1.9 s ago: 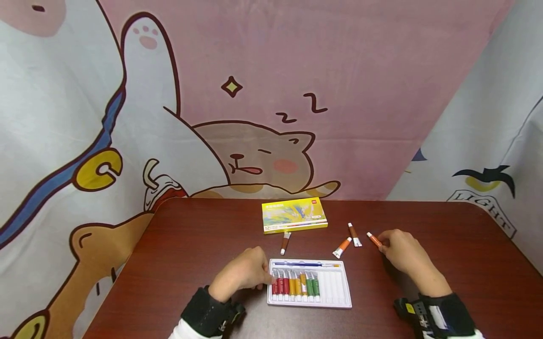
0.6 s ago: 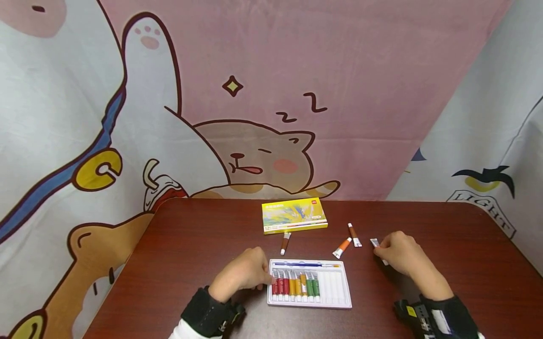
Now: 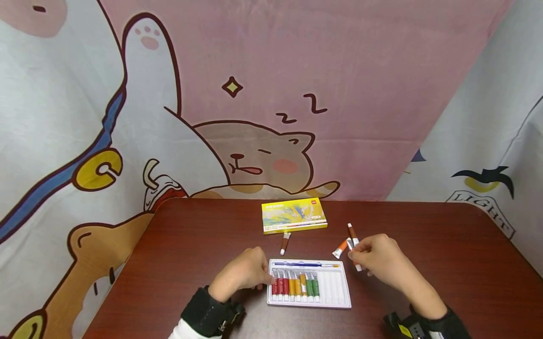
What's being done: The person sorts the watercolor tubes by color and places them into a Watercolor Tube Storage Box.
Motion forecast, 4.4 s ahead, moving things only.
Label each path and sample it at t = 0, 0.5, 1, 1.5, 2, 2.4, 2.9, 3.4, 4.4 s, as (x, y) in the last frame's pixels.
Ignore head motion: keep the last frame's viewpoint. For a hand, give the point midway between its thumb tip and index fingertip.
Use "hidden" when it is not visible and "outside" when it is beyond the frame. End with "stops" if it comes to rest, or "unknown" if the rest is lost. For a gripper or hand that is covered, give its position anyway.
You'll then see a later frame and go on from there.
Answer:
orange watercolor tube: (354, 255) (328, 281) (323, 287) stops
orange watercolor tube: (342, 248) (342, 248) (342, 248) (342, 248) (342, 248) (342, 248) (342, 248) (342, 248) (352, 258)
right hand: (352, 259) (326, 287) (321, 294) (322, 296) (324, 298) (324, 298) (324, 299) (332, 269) (355, 264)

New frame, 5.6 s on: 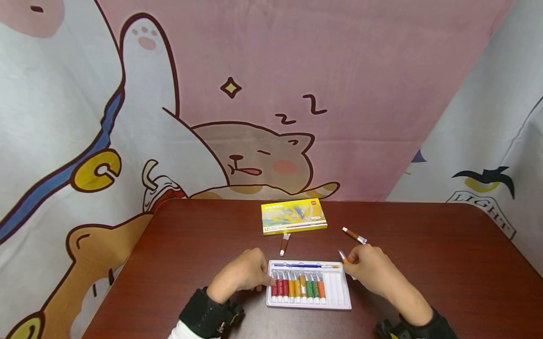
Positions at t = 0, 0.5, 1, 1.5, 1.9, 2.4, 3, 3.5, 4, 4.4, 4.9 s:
orange watercolor tube: (347, 263) (333, 279) (328, 285) stops
brown watercolor tube: (354, 235) (354, 235) (354, 235) (354, 235) (354, 235) (354, 235) (354, 235) (354, 235) (351, 233) (361, 240) (370, 245)
right hand: (348, 270) (332, 288) (330, 294) (325, 294) (330, 300) (330, 300) (330, 300) (336, 263) (351, 235) (364, 245) (379, 247)

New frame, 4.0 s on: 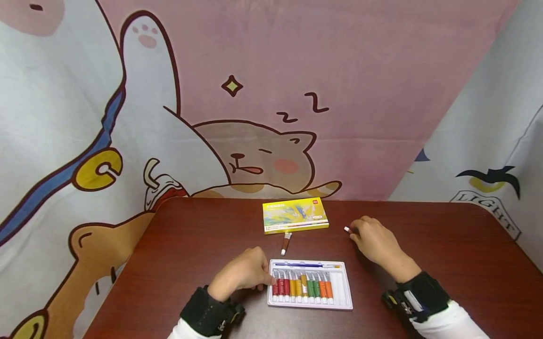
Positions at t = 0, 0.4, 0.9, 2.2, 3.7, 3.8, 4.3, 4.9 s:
brown watercolor tube: (353, 233) (363, 240) (372, 245) (353, 253) (336, 287) stops
right hand: (353, 235) (366, 245) (381, 247) (356, 263) (338, 300) stops

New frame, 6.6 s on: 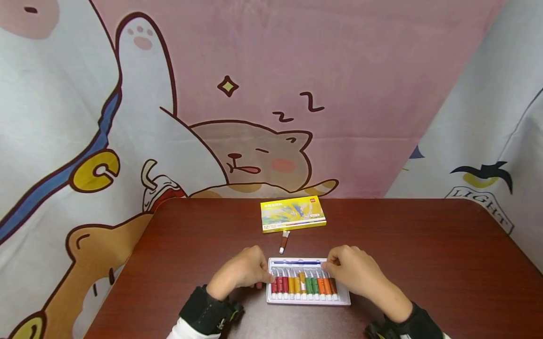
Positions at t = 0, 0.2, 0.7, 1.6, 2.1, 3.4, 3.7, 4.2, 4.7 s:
brown watercolor tube: (284, 241) (284, 241) (284, 241) (282, 241) (288, 239) (329, 248) (337, 257) (339, 277) (338, 285)
right hand: (328, 273) (327, 268) (307, 256) (280, 247) (287, 244) (331, 257) (339, 269) (342, 285) (343, 289)

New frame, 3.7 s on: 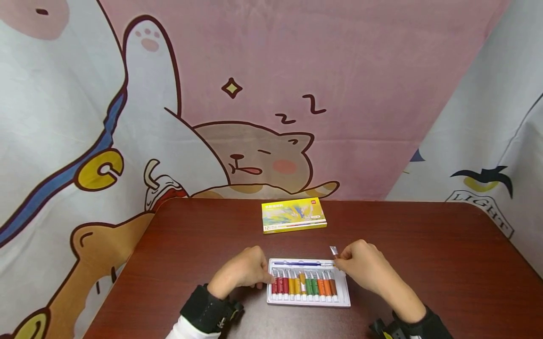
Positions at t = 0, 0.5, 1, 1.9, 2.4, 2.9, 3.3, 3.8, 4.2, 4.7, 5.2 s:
brown watercolor tube: (338, 258) (340, 278) (339, 286) (340, 286) stops
right hand: (340, 270) (342, 286) (343, 290) (344, 296) (343, 296) (345, 295) (351, 288) stops

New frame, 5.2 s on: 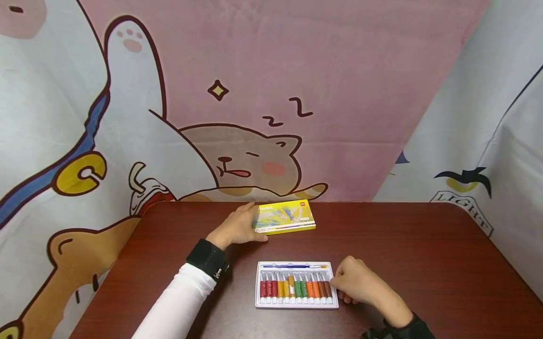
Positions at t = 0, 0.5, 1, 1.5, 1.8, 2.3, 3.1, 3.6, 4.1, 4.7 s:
white plastic paint tray: (296, 284) (310, 284) (325, 282) (347, 273) (351, 270) (351, 269) (346, 260) (341, 258) stops
yellow watercolor box sleeve: (283, 218) (275, 223) (260, 230) (252, 241) (250, 244) (250, 245) (259, 252) (265, 254) (267, 252) (272, 254)
left hand: (261, 223) (253, 234) (237, 240) (227, 249) (225, 251) (217, 240) (226, 254) (231, 255) (233, 255) (237, 255)
right hand: (337, 292) (350, 289) (363, 284) (384, 279) (389, 278) (389, 275) (383, 267) (378, 266) (375, 266) (371, 264)

